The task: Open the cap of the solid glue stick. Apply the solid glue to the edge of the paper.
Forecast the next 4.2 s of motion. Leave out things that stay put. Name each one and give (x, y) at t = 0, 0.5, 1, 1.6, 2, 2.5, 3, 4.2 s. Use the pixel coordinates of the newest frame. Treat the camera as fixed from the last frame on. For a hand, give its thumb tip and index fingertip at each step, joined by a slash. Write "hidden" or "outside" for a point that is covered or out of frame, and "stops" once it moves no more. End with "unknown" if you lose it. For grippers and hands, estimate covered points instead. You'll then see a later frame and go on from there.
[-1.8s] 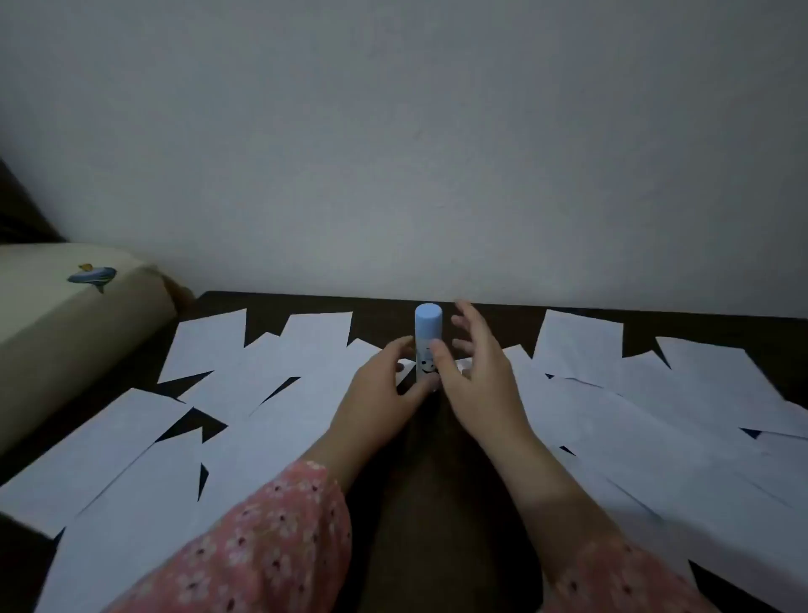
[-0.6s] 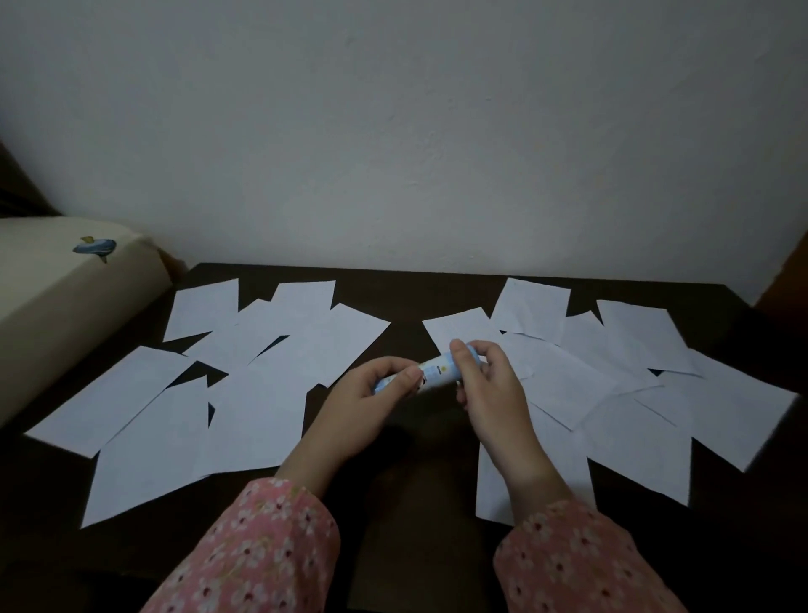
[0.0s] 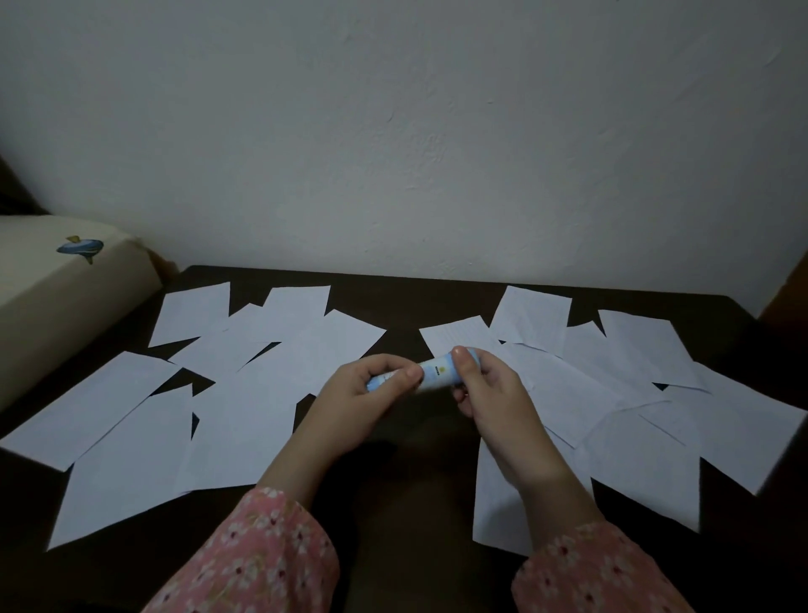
panda glue stick: (417, 377) (416, 385) (413, 379) (396, 377) (402, 381) (351, 353) (363, 349) (411, 397)
blue glue stick cap: (468, 360) (471, 373) (469, 363) (453, 364) (457, 368) (439, 372) (415, 372) (406, 364)
left hand: (413, 364)/(422, 371) (416, 371)/(425, 381) (412, 364)/(420, 379) (391, 352)/(401, 380) (399, 363)/(408, 373) (338, 338)/(353, 352) (350, 341)/(360, 346) (392, 424)/(402, 467)
right hand: (457, 346)/(445, 350) (451, 347)/(443, 365) (456, 346)/(445, 353) (440, 349)/(428, 352) (436, 349)/(421, 366) (414, 363)/(428, 361) (402, 377)/(417, 342) (426, 378)/(407, 366)

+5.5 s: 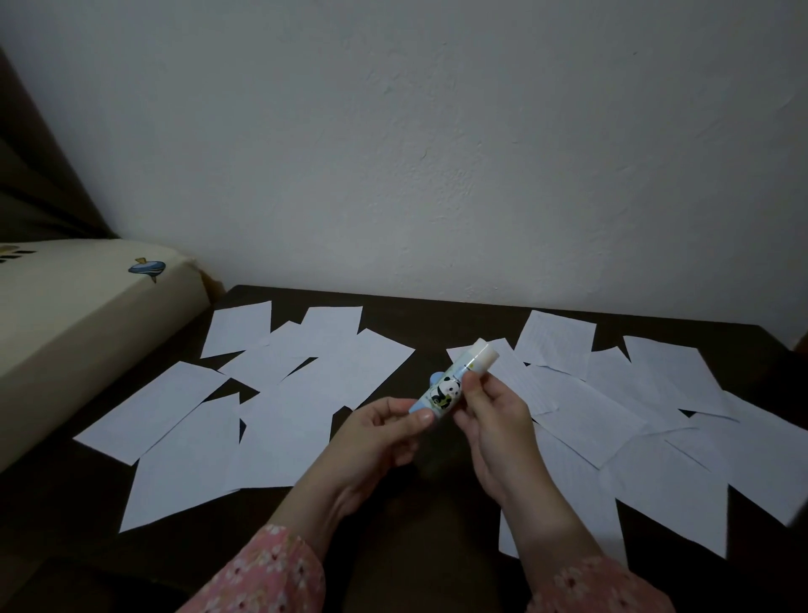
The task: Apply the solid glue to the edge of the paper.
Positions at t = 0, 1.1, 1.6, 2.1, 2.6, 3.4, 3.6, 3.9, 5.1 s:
panda glue stick: (452, 384) (449, 379) (458, 381) (460, 380) (458, 381) (451, 382) (450, 378) (453, 383) (433, 375)
left hand: (436, 419)/(435, 416) (429, 420)/(430, 402) (427, 398)/(440, 406) (419, 388)/(442, 407) (426, 394)/(444, 398) (423, 404)/(435, 415) (430, 420)/(424, 404) (416, 394)/(437, 413) (416, 414)/(422, 411)
right hand: (463, 374)/(453, 366) (460, 373)/(454, 361) (466, 371)/(460, 359) (469, 371)/(462, 356) (470, 370)/(460, 359) (461, 372)/(454, 358) (462, 371)/(457, 361) (464, 372)/(455, 361) (441, 370)/(439, 357)

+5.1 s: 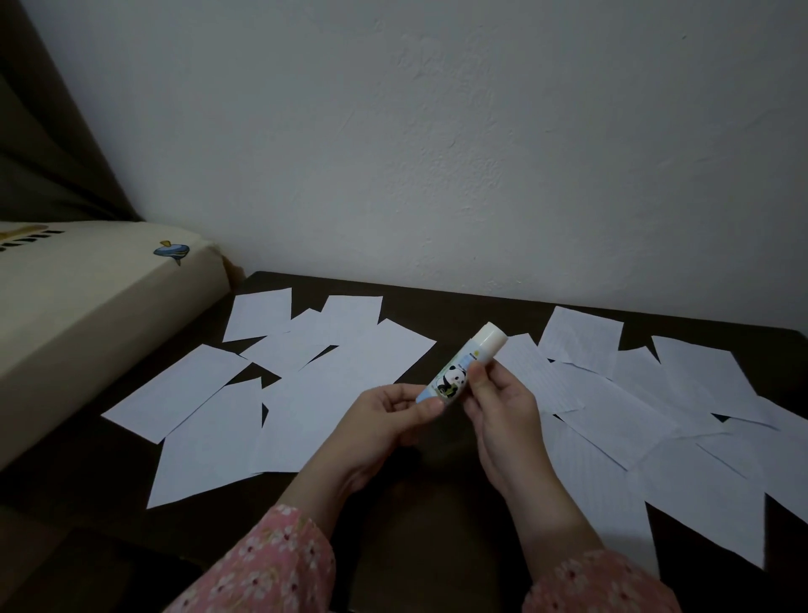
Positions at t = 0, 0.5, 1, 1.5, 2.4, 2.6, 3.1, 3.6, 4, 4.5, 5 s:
panda glue stick: (461, 368) (338, 341) (269, 363) (281, 356) (335, 361) (383, 362) (423, 412) (453, 447) (447, 443) (400, 426) (361, 416)
white paper sheet: (311, 426) (311, 426) (294, 427) (362, 445) (417, 465) (426, 462) stops
left hand: (444, 406)/(447, 403) (340, 372)/(352, 372) (269, 407)/(261, 376) (288, 390)/(272, 366) (343, 388)/(321, 372) (391, 374)/(376, 373) (426, 392)/(427, 387) (472, 445)/(471, 412) (459, 437)/(461, 400) (412, 422)/(418, 389) (373, 404)/(376, 384)
right hand: (469, 362)/(467, 349) (385, 365)/(384, 349) (321, 435)/(326, 401) (425, 439)/(396, 399) (473, 446)/(454, 421) (471, 459)/(456, 428) (467, 476)/(457, 425) (466, 482)/(462, 426) stops

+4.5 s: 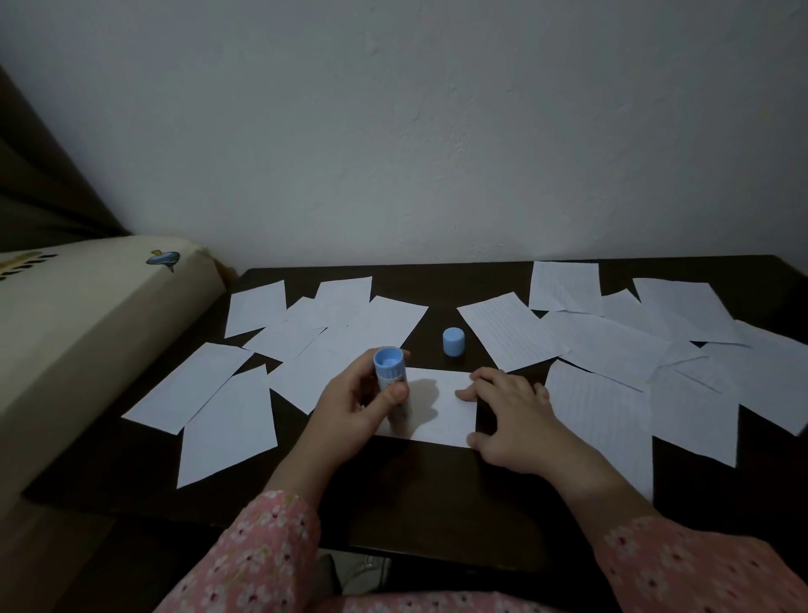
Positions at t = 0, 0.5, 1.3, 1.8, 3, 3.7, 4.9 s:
panda glue stick: (394, 386) (357, 381) (425, 343) (446, 345) (296, 326) (360, 335) (407, 387)
left hand: (405, 380)/(407, 350) (366, 370)/(367, 351) (437, 353)/(423, 318) (455, 356)/(445, 314) (312, 324)/(270, 299) (379, 338)/(341, 303) (417, 404)/(418, 350)
right hand: (463, 433)/(453, 382) (463, 432)/(454, 383) (448, 427)/(443, 390) (449, 427)/(446, 390) (451, 433)/(452, 379) (457, 404)/(439, 381) (447, 431)/(446, 392)

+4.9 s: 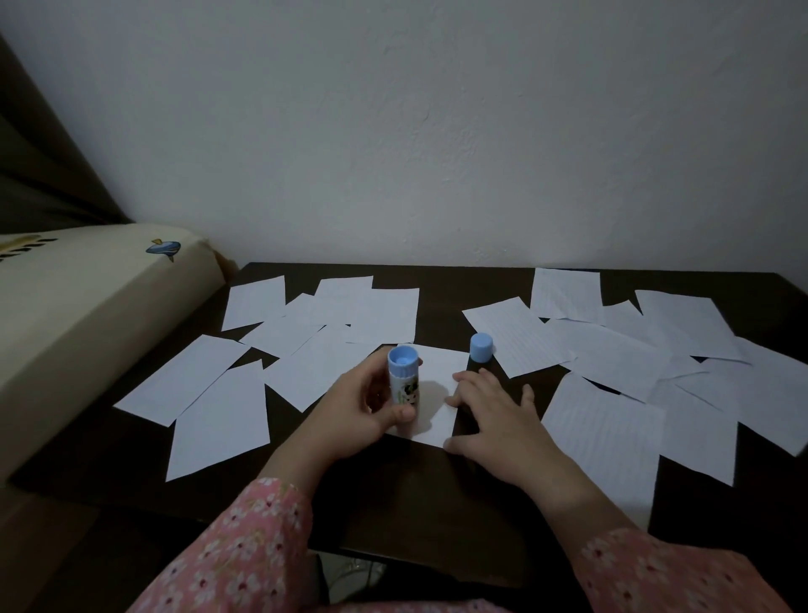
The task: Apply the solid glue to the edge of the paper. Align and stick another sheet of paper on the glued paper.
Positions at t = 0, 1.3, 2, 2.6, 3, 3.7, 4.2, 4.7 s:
panda glue stick: (404, 389) (433, 330) (425, 331) (373, 326) (342, 321) (387, 332) stops
white paper sheet: (419, 393) (416, 412) (416, 412) (416, 412) (421, 411) (450, 417) (456, 414) (461, 413)
left hand: (413, 406)/(416, 353) (445, 337)/(427, 301) (434, 342)/(420, 301) (386, 329)/(362, 294) (327, 311)/(325, 310) (398, 350)/(375, 317) (400, 339)/(395, 325) (449, 406)/(440, 377)
right hand: (442, 435)/(442, 396) (437, 408)/(445, 362) (439, 409)/(446, 366) (438, 409)/(446, 366) (453, 407)/(450, 367) (448, 411)/(440, 369) (508, 384)/(493, 349) (558, 418)/(566, 374)

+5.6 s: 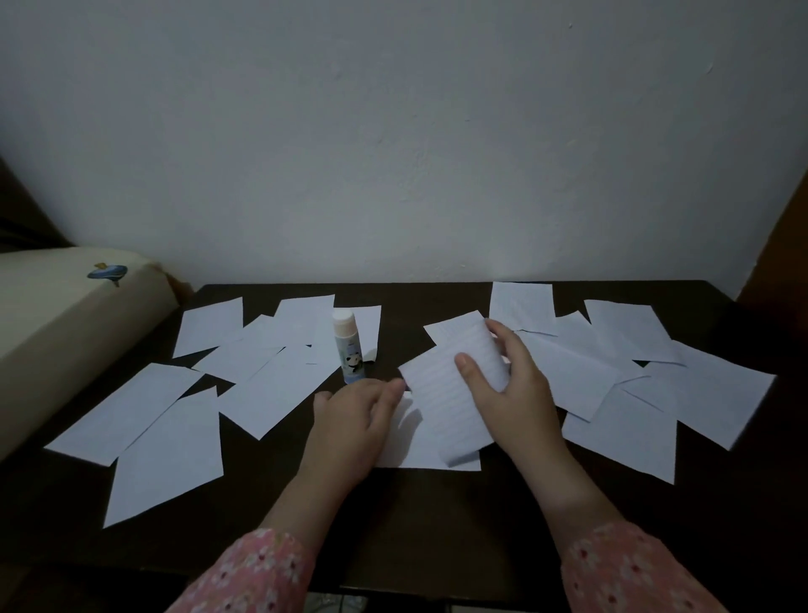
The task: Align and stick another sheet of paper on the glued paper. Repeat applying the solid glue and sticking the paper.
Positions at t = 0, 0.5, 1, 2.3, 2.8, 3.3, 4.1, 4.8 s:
white lined paper sheet: (457, 392) (416, 392) (413, 420) (419, 429) stops
left hand: (401, 380)/(404, 385) (360, 376)/(363, 381) (363, 394)/(356, 377) (386, 390)/(386, 377) (418, 415)/(407, 379) (416, 419)/(381, 381) (389, 446)/(391, 402) (369, 447)/(382, 392)
right hand: (459, 351)/(484, 317) (444, 361)/(474, 332) (467, 389)/(474, 393) (445, 381)/(450, 357) (423, 417)/(422, 379) (424, 419)/(448, 379) (449, 444)/(441, 397) (454, 446)/(446, 388)

